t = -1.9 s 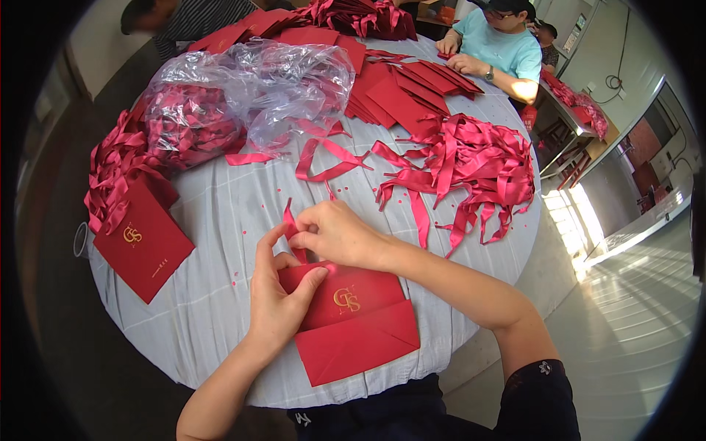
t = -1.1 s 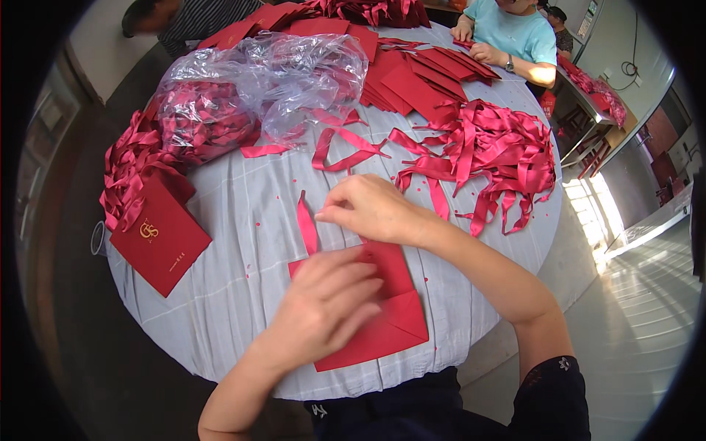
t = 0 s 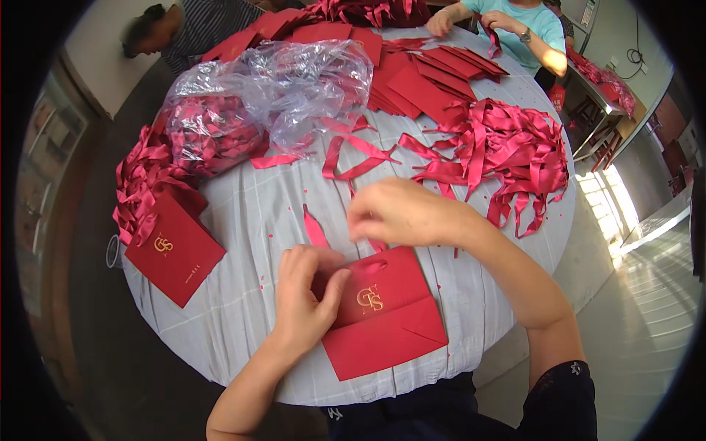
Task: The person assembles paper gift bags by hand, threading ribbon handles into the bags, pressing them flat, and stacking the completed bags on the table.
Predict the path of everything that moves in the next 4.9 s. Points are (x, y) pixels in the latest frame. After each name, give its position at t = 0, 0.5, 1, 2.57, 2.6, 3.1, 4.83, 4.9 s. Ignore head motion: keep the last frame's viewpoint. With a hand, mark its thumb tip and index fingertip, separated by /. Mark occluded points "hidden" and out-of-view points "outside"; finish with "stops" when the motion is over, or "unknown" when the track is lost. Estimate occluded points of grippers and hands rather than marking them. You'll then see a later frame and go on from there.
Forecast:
red paper gift bag with gold logo: (381, 314) (378, 315) (339, 265) (352, 239) (353, 242) (354, 262) (379, 322) (382, 322)
pink satin ribbon: (364, 266) (365, 269) (321, 226) (334, 196) (334, 200) (331, 214) (301, 258) (301, 259)
left hand: (345, 277)/(341, 265) (342, 270)/(338, 263) (292, 233)/(290, 230) (267, 180)/(266, 191) (263, 181)/(265, 197) (300, 196)/(292, 205) (399, 339)/(385, 274) (400, 339)/(387, 274)
right hand: (357, 238)/(362, 227) (368, 268)/(372, 254) (355, 184)/(363, 179) (357, 153)/(347, 163) (354, 157)/(344, 165) (341, 178)/(335, 182) (300, 262)/(312, 251) (301, 256)/(313, 247)

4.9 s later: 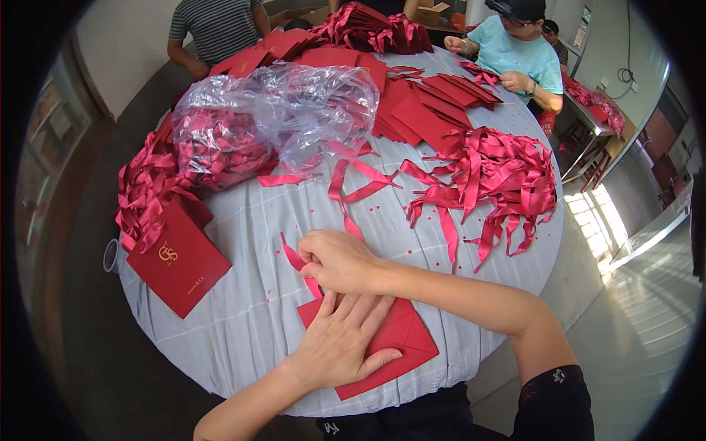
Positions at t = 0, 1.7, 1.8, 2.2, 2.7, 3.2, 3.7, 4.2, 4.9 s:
red paper gift bag with gold logo: (384, 334) (371, 332) (370, 331) (369, 331) (374, 334) (374, 335) (372, 336) stops
pink satin ribbon: (306, 276) (350, 293) (349, 293) (348, 293) (348, 295) (347, 294) (347, 293) (362, 274) (362, 254)
left hand: (401, 351)/(388, 290) (336, 301)/(336, 288) (333, 302)/(332, 288) (332, 299)/(322, 295) (329, 296)/(323, 293) (328, 294)/(326, 290) (324, 296)/(322, 287) (344, 285)/(341, 277) (352, 288)/(342, 281)

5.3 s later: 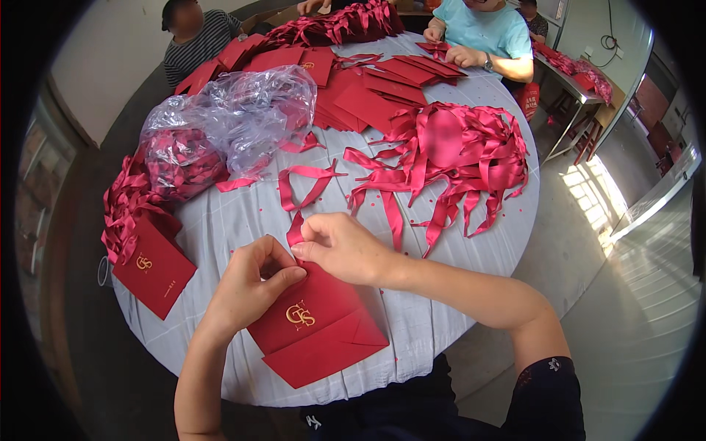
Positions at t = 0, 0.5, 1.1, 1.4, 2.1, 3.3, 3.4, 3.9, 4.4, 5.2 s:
red paper gift bag with gold logo: (318, 322) (305, 280) (271, 211) (296, 263) (308, 298) (310, 294) (302, 290) (256, 276) (261, 297) (246, 220)
pink satin ribbon: (297, 240) (268, 206) (241, 174) (250, 212) (270, 229) (270, 229) (270, 229) (254, 211) (253, 274) (240, 157)
pink satin ribbon: (306, 185) (306, 185) (306, 185) (306, 185) (306, 185) (327, 188) (340, 163) (355, 189) stops
left hand: (299, 272)/(289, 269) (259, 227)/(247, 228) (202, 173)/(185, 155) (208, 205)/(214, 173) (272, 217)/(273, 197) (255, 278)/(249, 270) (247, 278)/(241, 271) (214, 286)/(209, 273) (215, 319)/(225, 304) (203, 225)/(205, 208)
right hand: (294, 247)/(312, 252) (301, 193)/(280, 215) (310, 274)/(270, 201) (320, 296)/(287, 264) (322, 345)/(297, 306) (353, 183)/(350, 179) (372, 161)/(367, 155) (349, 173)/(342, 166) (356, 188)/(355, 183) (349, 179)/(346, 172)

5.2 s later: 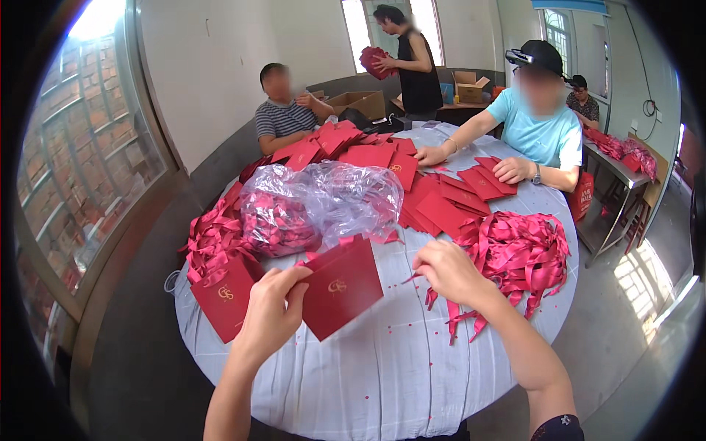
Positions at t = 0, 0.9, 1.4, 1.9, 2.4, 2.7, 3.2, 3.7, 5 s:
red paper gift bag with gold logo: (340, 289) (365, 302) (376, 303) (379, 313) (376, 317) (371, 324) (376, 326) (373, 336) (395, 335)
pink satin ribbon: (344, 241) (378, 249) (392, 247) (397, 253) (401, 261) (401, 262) (404, 263) (367, 293) hidden
pink satin ribbon: (425, 281) (406, 307) (386, 301) (382, 301) (381, 316) (371, 321) (374, 311) (378, 313) (369, 326)
left hand: (304, 283)/(309, 272) (330, 300)/(336, 280) (337, 300)/(347, 275) (353, 305)/(357, 280) (354, 309)/(358, 285) (351, 314)/(361, 293) (354, 313)/(360, 292) (358, 319)/(351, 285) (362, 335)/(361, 325)
right hand: (421, 272)/(419, 266) (393, 314)/(394, 309) (380, 300)/(380, 293) (371, 302)/(369, 293) (372, 306)/(372, 303) (369, 309)/(368, 308) (377, 313)/(370, 301) (380, 312)/(376, 296) (346, 275)/(353, 283)

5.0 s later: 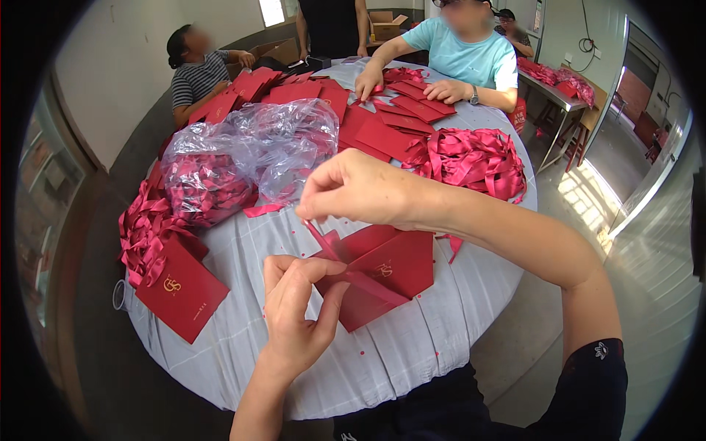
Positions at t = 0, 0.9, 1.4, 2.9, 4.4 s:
red paper gift bag with gold logo: (377, 273) (379, 271) (375, 274) (349, 261) (355, 276)
pink satin ribbon: (347, 270) (320, 246) (345, 271) (342, 262) (349, 223)
left hand: (338, 283)/(337, 271) (341, 280)/(336, 273) (342, 278)/(338, 270) (314, 259)/(302, 247) (322, 236)/(321, 229)
right hand: (302, 215)/(312, 224) (261, 177)/(272, 192) (310, 247)/(327, 255) (320, 209)/(323, 193) (391, 197)/(374, 198)

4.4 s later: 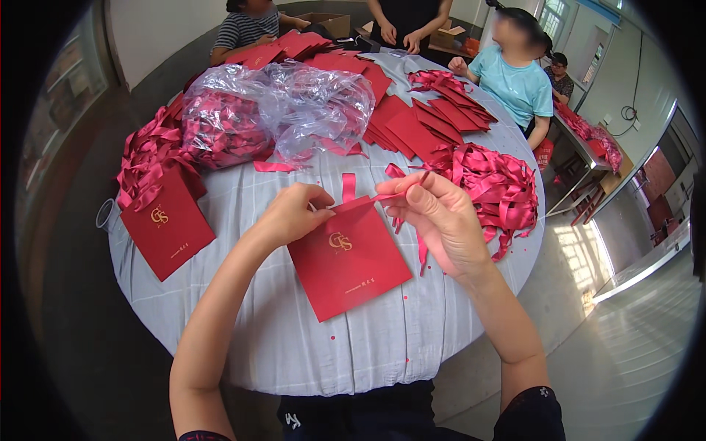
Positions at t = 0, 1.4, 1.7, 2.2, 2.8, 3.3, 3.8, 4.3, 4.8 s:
red paper gift bag with gold logo: (347, 259) (380, 275) (382, 277) (380, 284) (384, 287) (403, 284) (401, 279) (402, 284) (406, 283)
pink satin ribbon: (349, 185) (401, 205) (403, 206) (406, 212) (416, 217) (410, 219) (404, 222) (409, 226) (413, 231)
pink satin ribbon: (364, 202) (405, 300) (409, 301) (402, 309) (406, 303) (406, 305) (415, 293) (415, 292) (406, 269)
left hand: (327, 209)/(327, 202) (379, 243)/(384, 228) (380, 246)/(389, 229) (382, 255)/(396, 235) (381, 263)/(403, 242) (388, 271)/(404, 251) (382, 273)/(392, 252) (378, 275)/(389, 260) (378, 279)/(393, 267)
right hand: (413, 188)/(396, 184) (400, 246)/(407, 269) (401, 247)/(406, 270) (412, 253)/(423, 266) (402, 261)/(417, 258) (416, 271)/(433, 241) (410, 256)/(407, 252) (398, 265)/(409, 254) (394, 213)/(398, 226)

